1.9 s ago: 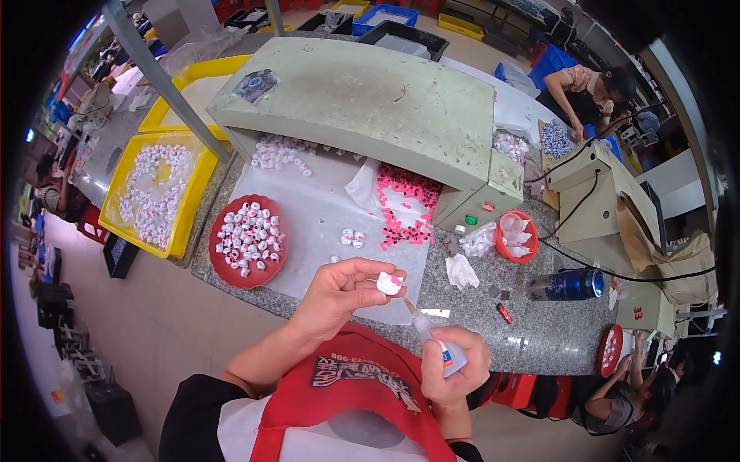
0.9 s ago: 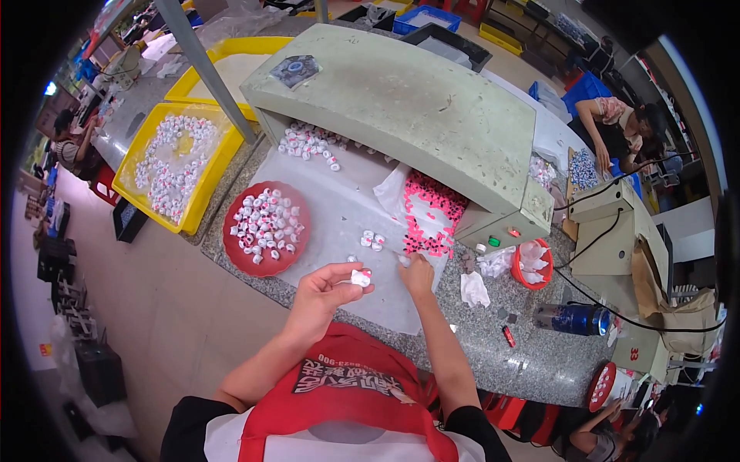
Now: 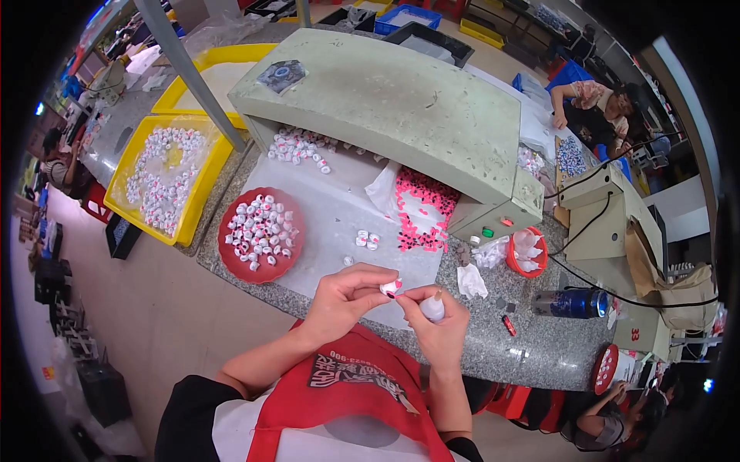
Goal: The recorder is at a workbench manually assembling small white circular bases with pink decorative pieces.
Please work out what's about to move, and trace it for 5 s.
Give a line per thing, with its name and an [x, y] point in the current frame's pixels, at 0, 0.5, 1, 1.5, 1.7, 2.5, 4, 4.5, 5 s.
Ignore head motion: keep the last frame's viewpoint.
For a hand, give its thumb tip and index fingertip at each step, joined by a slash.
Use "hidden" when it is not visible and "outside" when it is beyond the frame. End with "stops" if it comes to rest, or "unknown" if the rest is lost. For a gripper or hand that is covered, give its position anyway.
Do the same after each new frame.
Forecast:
small glue bottle: [432, 307] [431, 326] [429, 318] [432, 313] [429, 314] [424, 319] [395, 284] [441, 290] [443, 299]
left hand: [383, 298]/[392, 275] [387, 309]/[401, 289] [387, 298]/[397, 282] [383, 297]/[391, 281] [383, 302]/[389, 289] [378, 300]/[391, 289] [316, 241]/[313, 224] [360, 238]/[367, 228] [380, 250]/[391, 237]
right hand: [401, 300]/[407, 297] [401, 310]/[409, 300] [400, 304]/[408, 294] [397, 304]/[406, 291] [394, 306]/[402, 295] [390, 307]/[413, 289] [372, 278]/[374, 277] [420, 282]/[425, 275] [429, 303]/[452, 282]

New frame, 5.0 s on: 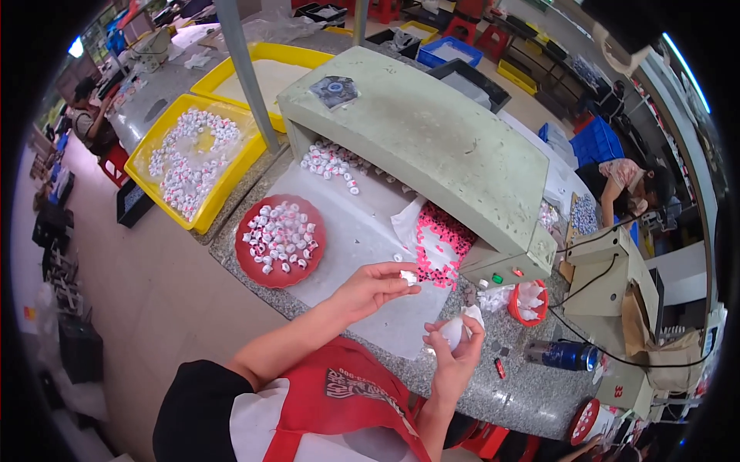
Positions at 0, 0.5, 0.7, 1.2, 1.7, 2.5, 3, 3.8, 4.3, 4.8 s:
small glue bottle: [451, 333] [466, 373] [470, 369] [465, 366] [445, 380] [439, 381] [448, 381] [445, 375] [421, 283] [419, 287]
small white round base: [408, 277] [419, 305] [408, 292] [407, 299] [415, 312] [414, 313] [414, 309] [412, 309] [390, 301] [381, 295]
left hand: [399, 278]/[410, 268] [408, 302]/[424, 292] [403, 295]/[419, 283] [407, 307]/[418, 281] [406, 325]/[417, 296] [405, 323]/[419, 301] [404, 323]/[415, 298] [401, 321]/[414, 297] [386, 314]/[393, 293] [379, 305]/[383, 285]
right hand: [437, 334]/[461, 318] [459, 375]/[478, 357] [467, 371]/[481, 355] [461, 368]/[475, 352] [435, 375]/[453, 364] [429, 370]/[445, 361] [436, 373]/[451, 365] [437, 368]/[446, 356] [412, 283]/[420, 283] [408, 284]/[421, 282]

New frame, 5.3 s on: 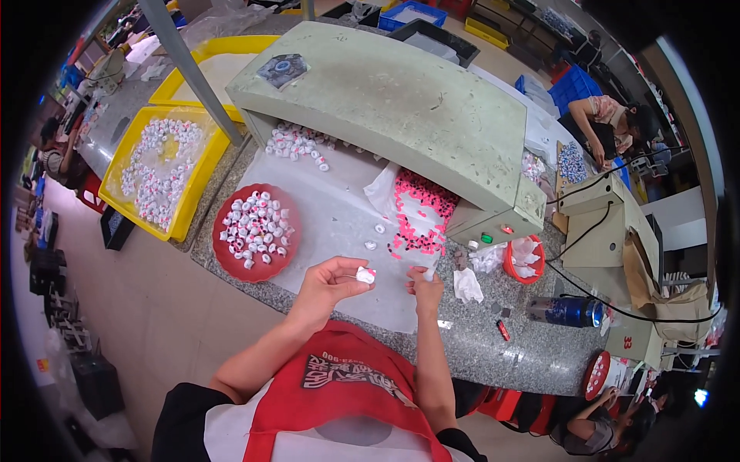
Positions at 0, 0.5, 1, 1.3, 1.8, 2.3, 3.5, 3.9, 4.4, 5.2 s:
small glue bottle: [429, 275] [434, 309] [431, 317] [428, 323] [424, 323] [422, 321] [395, 294] [409, 289] [443, 303] [438, 359]
small white round base: [365, 275] [388, 280] [392, 289] [390, 295] [388, 298] [394, 301] [364, 284] hidden hidden hidden
small white round base: [379, 229] [379, 229] [379, 229] [379, 229] [379, 229] [379, 229] [379, 229] [379, 229] [405, 265] [399, 290]
left hand: [363, 287]/[366, 266] [384, 294]/[389, 271] [383, 303]/[394, 282] [382, 305]/[393, 285] [382, 305]/[392, 288] [380, 292]/[391, 285] [355, 290]/[360, 280] [367, 233]/[364, 223] [400, 279]/[410, 249] [394, 300]/[403, 274]
right hand: [412, 271]/[414, 271] [403, 297]/[408, 289] [401, 303]/[406, 300] [398, 306]/[409, 303] [393, 307]/[400, 299] [391, 309]/[402, 291] [368, 291]/[374, 287] [387, 286]/[399, 280] [427, 309]/[451, 291] [422, 349]/[440, 340]

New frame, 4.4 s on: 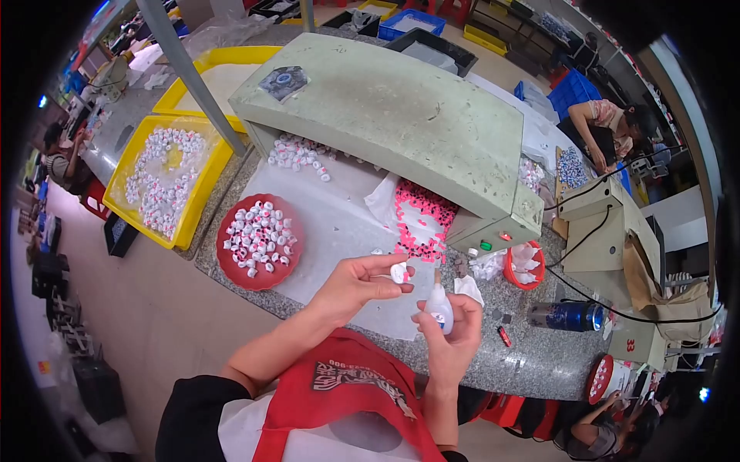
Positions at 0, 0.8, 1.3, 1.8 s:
small glue bottle: [438, 310] [432, 364] stops
small white round base: [400, 273] [393, 295] stops
left hand: [396, 287]/[405, 257] [389, 307]/[397, 281] [386, 306]/[394, 280] [383, 306]/[393, 279]
right hand: [423, 315]/[446, 297] [417, 354]/[434, 346] stops

